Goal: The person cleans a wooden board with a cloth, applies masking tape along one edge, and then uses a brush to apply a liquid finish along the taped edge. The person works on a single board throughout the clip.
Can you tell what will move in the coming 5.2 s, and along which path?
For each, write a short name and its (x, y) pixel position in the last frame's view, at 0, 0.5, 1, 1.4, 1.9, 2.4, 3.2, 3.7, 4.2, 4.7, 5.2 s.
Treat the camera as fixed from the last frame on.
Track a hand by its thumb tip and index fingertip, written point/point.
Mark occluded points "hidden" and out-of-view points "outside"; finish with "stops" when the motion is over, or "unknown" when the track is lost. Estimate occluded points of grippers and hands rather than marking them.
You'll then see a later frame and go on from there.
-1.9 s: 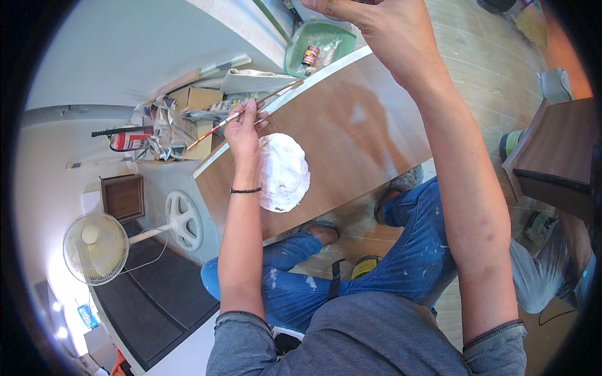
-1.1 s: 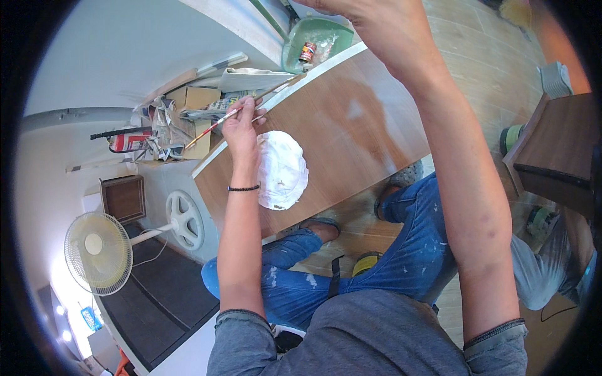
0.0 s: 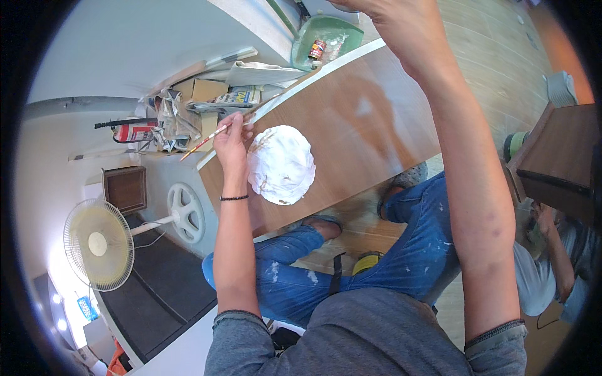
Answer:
thin paintbrush with red handle: (230, 125) (244, 109) (224, 134) (223, 116) (228, 99) (230, 97) (225, 102) (224, 106) (218, 107) stops
left hand: (238, 116)/(239, 113) (253, 101)/(254, 100) (225, 126)/(227, 124) (221, 112)/(226, 112) (231, 92)/(235, 95) (232, 91)/(236, 94) (225, 94)/(229, 97) (225, 98)/(228, 101) (220, 99)/(225, 101) (216, 105)/(220, 108) (217, 105)/(220, 105)

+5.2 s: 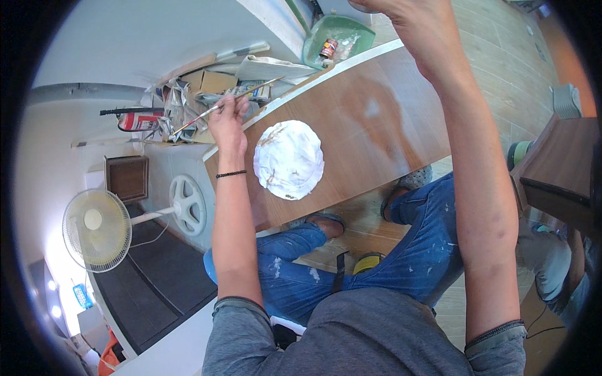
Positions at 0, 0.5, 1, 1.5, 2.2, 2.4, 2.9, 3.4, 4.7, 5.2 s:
thin paintbrush with red handle: (227, 102) (256, 89) (263, 84) (239, 104) (210, 128) (215, 122) (220, 112) (218, 113) (222, 112) (212, 125)
left hand: (227, 97)/(231, 97) (265, 83)/(265, 80) (277, 77)/(275, 74) (248, 98)/(247, 95) (215, 122)/(215, 120) (218, 117)/(218, 116) (228, 105)/(229, 107) (225, 105)/(226, 107) (231, 104)/(229, 106) (217, 118)/(215, 120)

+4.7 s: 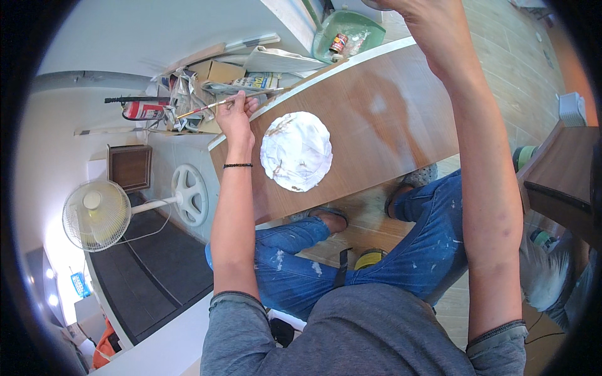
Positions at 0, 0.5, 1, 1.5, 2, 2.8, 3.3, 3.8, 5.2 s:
thin paintbrush with red handle: (231, 101) (220, 114) (220, 113) (229, 90) (241, 84) (240, 81) (242, 76) (232, 74) (241, 81)
left hand: (240, 92)/(239, 95) (225, 106)/(224, 109) (227, 105)/(226, 107) (228, 85)/(236, 88) (237, 79)/(244, 82) (238, 75)/(244, 80) (240, 71)/(245, 76) (233, 68)/(237, 75) (240, 73)/(243, 77)

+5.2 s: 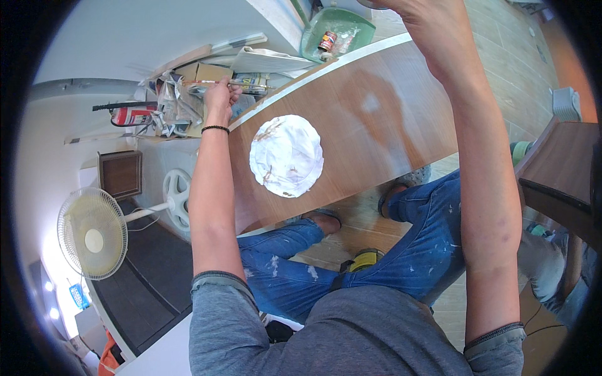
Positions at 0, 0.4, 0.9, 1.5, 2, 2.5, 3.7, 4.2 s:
thin paintbrush with red handle: (228, 84) (224, 86) (234, 85) (255, 66) (258, 70) (227, 96) (260, 74) (228, 95)
left hand: (226, 76)/(230, 80) (224, 77)/(229, 83) (230, 76)/(234, 83) (269, 58)/(263, 59) (284, 62)/(275, 63) (245, 88)/(239, 88) (282, 65)/(276, 64) (244, 88)/(239, 88)

